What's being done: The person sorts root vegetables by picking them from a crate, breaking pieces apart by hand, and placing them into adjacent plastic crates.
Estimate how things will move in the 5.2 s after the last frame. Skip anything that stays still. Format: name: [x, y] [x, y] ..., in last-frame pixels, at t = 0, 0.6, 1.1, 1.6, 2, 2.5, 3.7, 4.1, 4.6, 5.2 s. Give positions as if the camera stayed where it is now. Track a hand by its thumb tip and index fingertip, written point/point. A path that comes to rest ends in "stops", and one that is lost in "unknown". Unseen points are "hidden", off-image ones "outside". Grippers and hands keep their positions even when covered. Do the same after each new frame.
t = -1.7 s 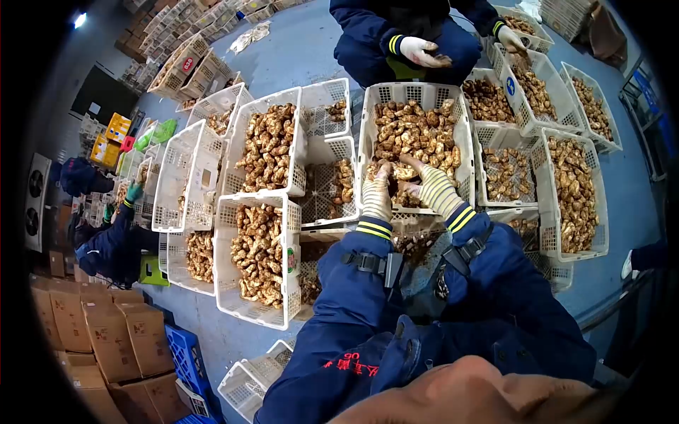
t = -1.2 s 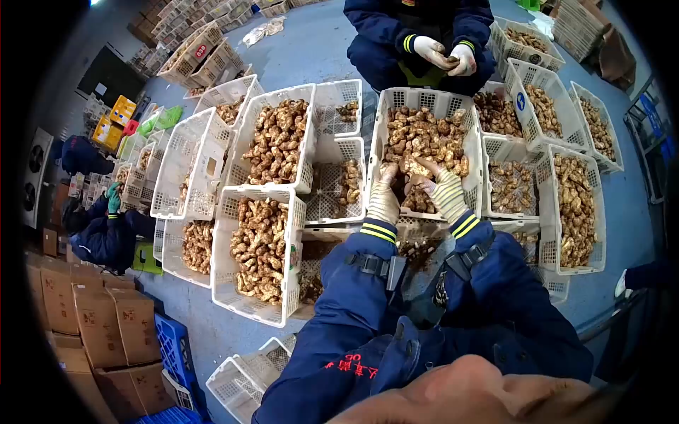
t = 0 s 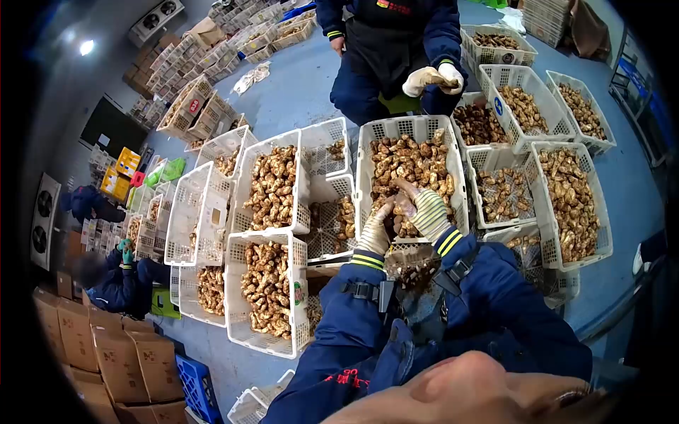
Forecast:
left hand: [389, 202]/[393, 200] [370, 201]/[373, 201] [391, 203]/[395, 202] [395, 206]/[402, 204] [393, 200]/[401, 203] [393, 202]/[397, 200] [371, 198]/[380, 203] [388, 205]/[388, 206] [363, 198]/[372, 189] [355, 200]/[370, 189]
right hand: [397, 200]/[399, 181] [405, 245]/[402, 239] [397, 201]/[404, 180] [406, 189]/[409, 178] [408, 189]/[408, 181] [411, 185]/[407, 182] [397, 207]/[397, 174] [404, 221]/[402, 200] [397, 202]/[409, 190] [401, 194]/[394, 193]

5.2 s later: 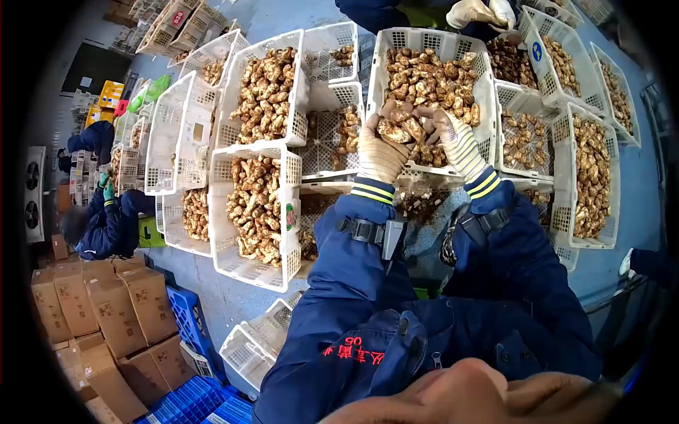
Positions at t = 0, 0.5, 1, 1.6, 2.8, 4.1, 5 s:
mottled tan mushroom: [394, 131] [413, 134] hidden hidden [460, 165] [359, 125] hidden
slender brown mushroom: [414, 128] [435, 129] [523, 146] [512, 228] hidden hidden hidden
left hand: [372, 115]/[394, 103] [390, 114]/[414, 105] [363, 126]/[405, 117] [376, 141]/[417, 138] [432, 135]/[466, 139] [343, 136]/[361, 132] [379, 126]/[387, 122]
right hand: [436, 117]/[423, 113] [437, 140]/[443, 116] [525, 170]/[512, 148] [519, 233]/[511, 227] [561, 189]/[551, 175] [483, 129]/[476, 121] [453, 143]/[468, 141]

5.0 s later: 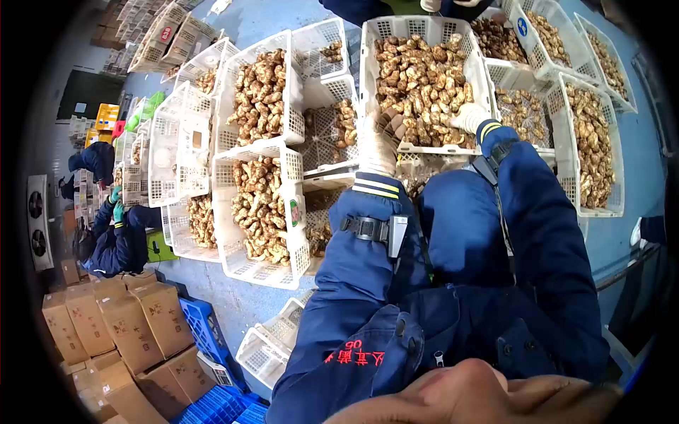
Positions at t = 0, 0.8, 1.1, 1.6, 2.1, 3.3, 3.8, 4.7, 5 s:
brown-capped mushroom with thick pale stem: hidden hidden hidden hidden hidden [405, 120] [358, 109] [357, 113] [345, 126]
left hand: [372, 109]/[380, 106] [364, 106]/[377, 101] [372, 105]/[375, 100] [386, 122]/[386, 109] [395, 117]/[409, 112] [419, 142]/[388, 111] [374, 116]/[371, 118] [374, 116]/[379, 124] [358, 128]/[364, 130]
right hand: [449, 122]/[464, 119] [407, 114]/[409, 126] [396, 126]/[397, 127] [425, 113]/[414, 132] [413, 122]/[398, 127] [426, 100]/[418, 95] [436, 104]/[434, 102] [447, 113]/[450, 96] [401, 119]/[398, 104]

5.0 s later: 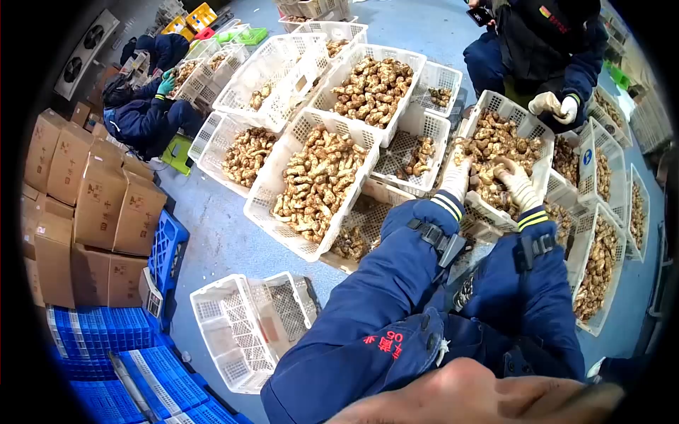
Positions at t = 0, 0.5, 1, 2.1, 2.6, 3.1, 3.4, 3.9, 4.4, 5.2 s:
brown-capped mushroom with thick pale stem: [460, 152] [463, 156] [464, 151] [471, 157] [485, 164] [485, 161] [480, 164] [482, 165] [474, 158] [455, 155]
long tan mushroom: [490, 170] [495, 170] [496, 164] [492, 182] [488, 186] [491, 182] [490, 185] [487, 187] [492, 181] [489, 161]
left hand: [469, 158]/[472, 163] [477, 159]/[481, 160] [480, 155]/[481, 157] [482, 165]/[480, 159] [493, 176]/[490, 167] [494, 172]/[490, 168] [489, 171]/[484, 170] [490, 178]/[485, 166] [484, 167]/[481, 163] [466, 155]/[471, 158]
right hand: [497, 171]/[496, 160] [499, 175]/[500, 162] [501, 176]/[504, 161] [493, 189]/[495, 174] [484, 195]/[489, 191] [491, 188]/[493, 187] [488, 193]/[493, 189] [482, 196]/[490, 192] [487, 189]/[493, 174] [500, 172]/[503, 164]

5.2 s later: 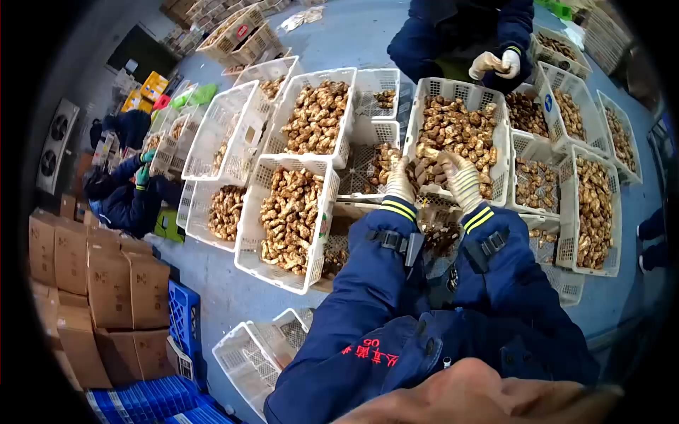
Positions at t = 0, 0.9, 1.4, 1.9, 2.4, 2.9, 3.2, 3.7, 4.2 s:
brown-capped mushroom with thick pale stem: [395, 159] [406, 145] [397, 146] [407, 145] [414, 150] [400, 147] [396, 148] [406, 149] [420, 150]
left hand: [405, 155]/[413, 155] [413, 150]/[419, 153] [411, 149]/[410, 154] [418, 147]/[420, 148] [424, 154]/[426, 153] [411, 149]/[413, 150] [408, 148]/[410, 148] [415, 150]/[417, 150] [430, 155]/[422, 146]
right hand: [441, 160]/[444, 150] [486, 166]/[482, 160] [479, 167]/[483, 164] [461, 152]/[458, 143] [454, 151]/[449, 139] [461, 181]/[467, 180] [458, 148]/[452, 152] [458, 154]/[448, 157] [441, 160]/[441, 161]

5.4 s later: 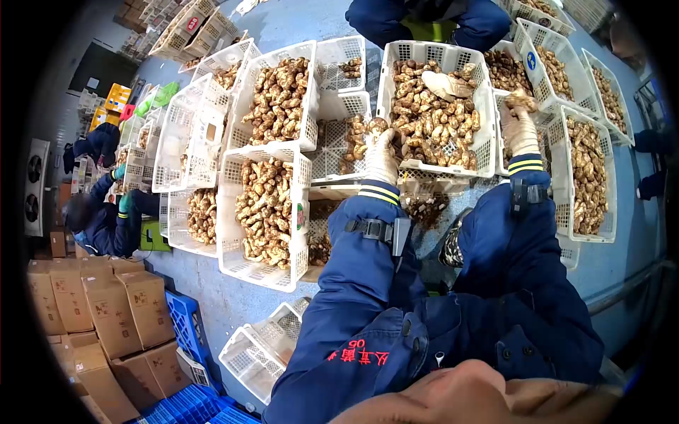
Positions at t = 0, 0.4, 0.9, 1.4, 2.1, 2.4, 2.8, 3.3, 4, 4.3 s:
brown-capped mushroom with thick pale stem: [376, 129] [375, 129] [378, 128] [381, 125] [389, 123] [385, 121] [395, 126] [381, 140] [379, 154] [393, 145]
stubby brown mushroom: [520, 102] [543, 117] [546, 115] hidden hidden hidden hidden hidden hidden hidden
long golden-brown mushroom: hidden hidden hidden hidden [419, 134] [417, 126] [414, 113] [380, 126] [386, 138] [400, 123]
left hand: [387, 130]/[392, 132] [387, 131]/[389, 132] [388, 131]/[391, 132] [393, 129]/[391, 128] [399, 131]/[401, 125] [392, 125]/[394, 121] [367, 118]/[393, 112] [342, 135]/[372, 133] [350, 134]/[379, 118] [369, 123]/[382, 106]
right hand: [515, 103]/[510, 103] [546, 116]/[538, 114] [536, 104]/[531, 105] [444, 119]/[449, 109] [416, 147]/[414, 119] [419, 134]/[421, 116] [413, 126]/[418, 102] [381, 154]/[376, 130] [421, 145]/[418, 129] [430, 128]/[427, 113]

